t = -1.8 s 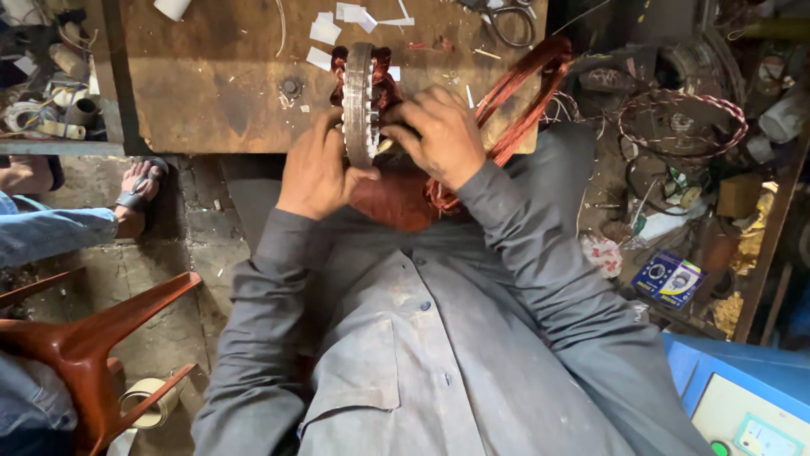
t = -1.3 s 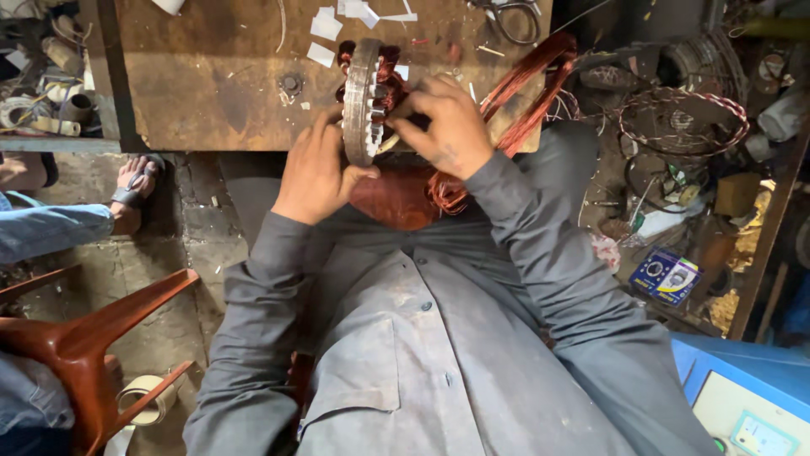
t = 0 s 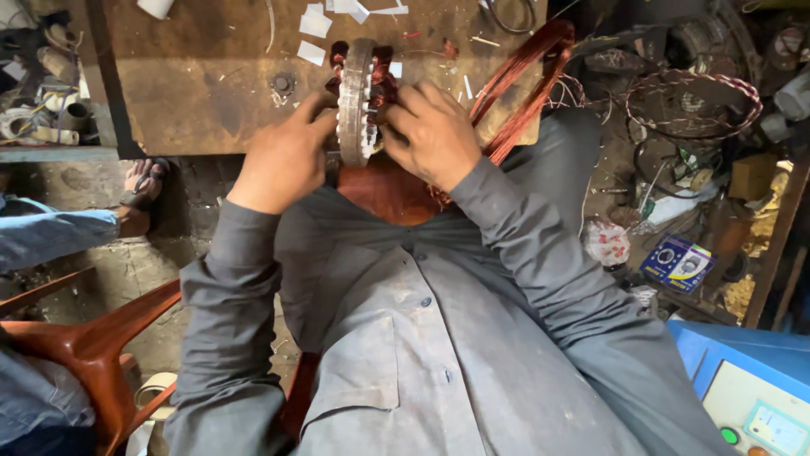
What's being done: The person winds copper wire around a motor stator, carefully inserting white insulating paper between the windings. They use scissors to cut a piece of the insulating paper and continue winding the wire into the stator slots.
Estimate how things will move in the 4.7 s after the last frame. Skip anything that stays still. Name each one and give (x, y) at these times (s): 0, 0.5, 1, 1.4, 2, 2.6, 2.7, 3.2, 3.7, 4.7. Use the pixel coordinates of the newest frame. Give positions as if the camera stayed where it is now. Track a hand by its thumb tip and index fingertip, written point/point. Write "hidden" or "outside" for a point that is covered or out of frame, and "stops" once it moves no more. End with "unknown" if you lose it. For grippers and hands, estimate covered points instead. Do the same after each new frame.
left hand: (315, 144)/(333, 119) (332, 143)/(339, 112) (340, 127)/(343, 104) (338, 122)/(349, 99) (331, 146)/(340, 121) (367, 172)/(345, 130) (366, 174)/(343, 126) (356, 167)/(341, 126) (345, 166)/(345, 130) (349, 155)/(337, 126)
right hand: (385, 132)/(388, 118) (387, 131)/(396, 119) (386, 127)/(398, 101) (383, 128)/(400, 107) (385, 132)/(396, 111) (386, 125)/(399, 116) (383, 135)/(392, 119) (401, 133)/(393, 115) (396, 136)/(384, 126) (382, 133)/(389, 119)

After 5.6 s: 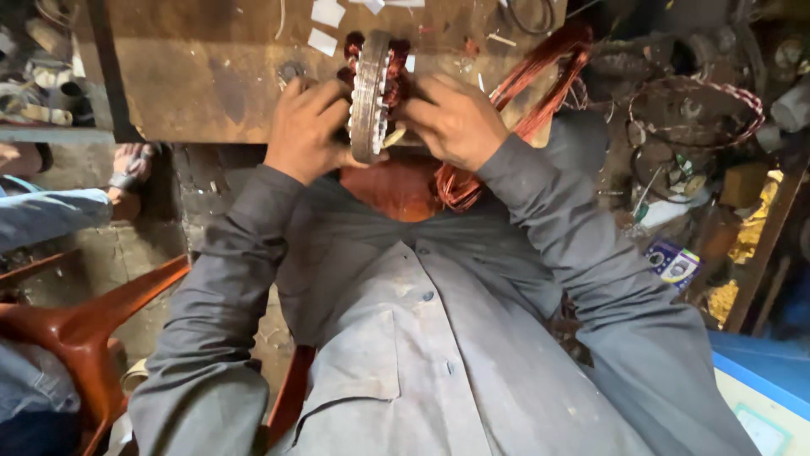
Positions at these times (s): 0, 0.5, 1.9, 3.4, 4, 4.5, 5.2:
round metal motor stator with copper windings: (371, 96) (373, 88) (379, 87) (375, 91) (380, 92) (391, 95) (381, 94)
left hand: (377, 158)/(353, 107) (381, 148)/(347, 109) (355, 100)/(358, 78) (367, 100)/(364, 70) (359, 116)/(361, 96) (363, 107)/(363, 89) (348, 122)/(349, 107)
right hand: (415, 127)/(406, 114) (426, 123)/(391, 107) (392, 108)/(417, 108) (413, 134)/(413, 94) (405, 124)/(400, 108) (403, 116)/(419, 108) (401, 127)/(410, 115)

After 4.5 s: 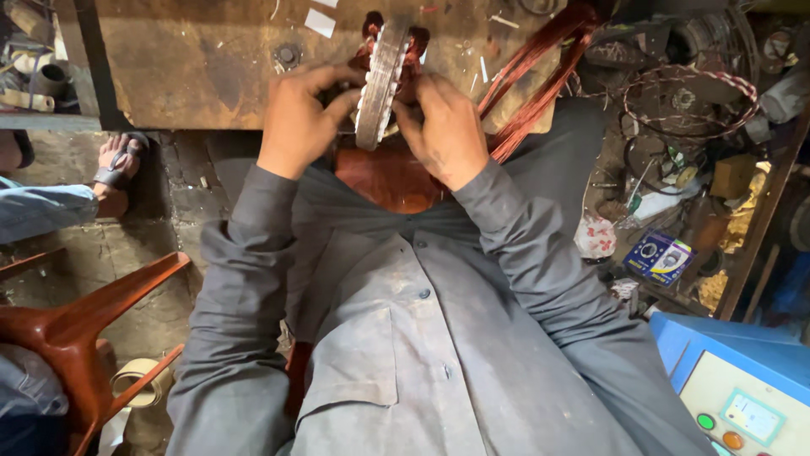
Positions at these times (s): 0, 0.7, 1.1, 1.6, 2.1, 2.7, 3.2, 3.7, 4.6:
left hand: (355, 97)/(354, 78) (340, 112)/(340, 97) (380, 158)/(358, 113) (371, 152)/(346, 101) (368, 149)/(341, 107) (364, 153)/(359, 97) (356, 146)/(356, 107) (366, 145)/(352, 90) (373, 147)/(358, 91)
right hand: (396, 106)/(412, 97) (394, 116)/(403, 104) (390, 114)/(396, 96) (388, 115)/(398, 99) (406, 116)/(413, 101) (390, 117)/(403, 108) (401, 122)/(406, 112) (413, 123)/(413, 108) (391, 124)/(396, 110)

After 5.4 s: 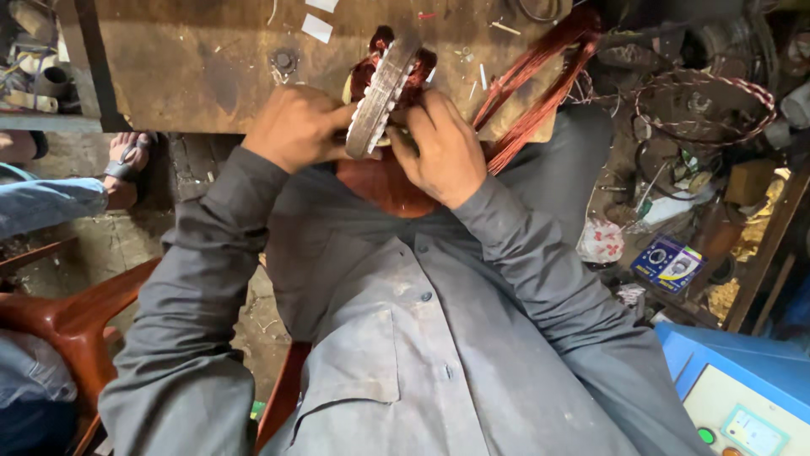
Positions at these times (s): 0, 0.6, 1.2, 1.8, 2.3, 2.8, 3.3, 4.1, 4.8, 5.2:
left hand: (361, 157)/(356, 117) (357, 146)/(345, 113) (380, 150)/(363, 84) (382, 151)/(353, 99) (386, 148)/(359, 96) (386, 149)/(362, 87) (372, 142)/(342, 98) (337, 113)/(359, 94) (340, 123)/(360, 104) (360, 154)/(371, 104)
right hand: (395, 135)/(404, 119) (402, 131)/(412, 115) (384, 139)/(394, 117) (412, 132)/(416, 123) (416, 133)/(399, 117) (421, 145)/(395, 117) (393, 140)/(391, 113) (396, 150)/(393, 122) (394, 123)/(403, 116) (404, 114)/(414, 112)

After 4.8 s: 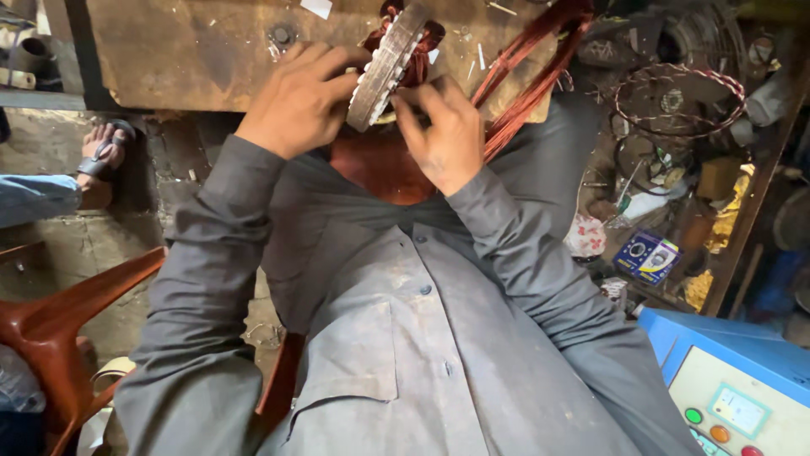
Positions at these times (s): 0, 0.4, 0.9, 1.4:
left hand: (341, 104)/(362, 84) (363, 135)/(375, 83) (362, 138)/(371, 84) (362, 128)/(364, 79)

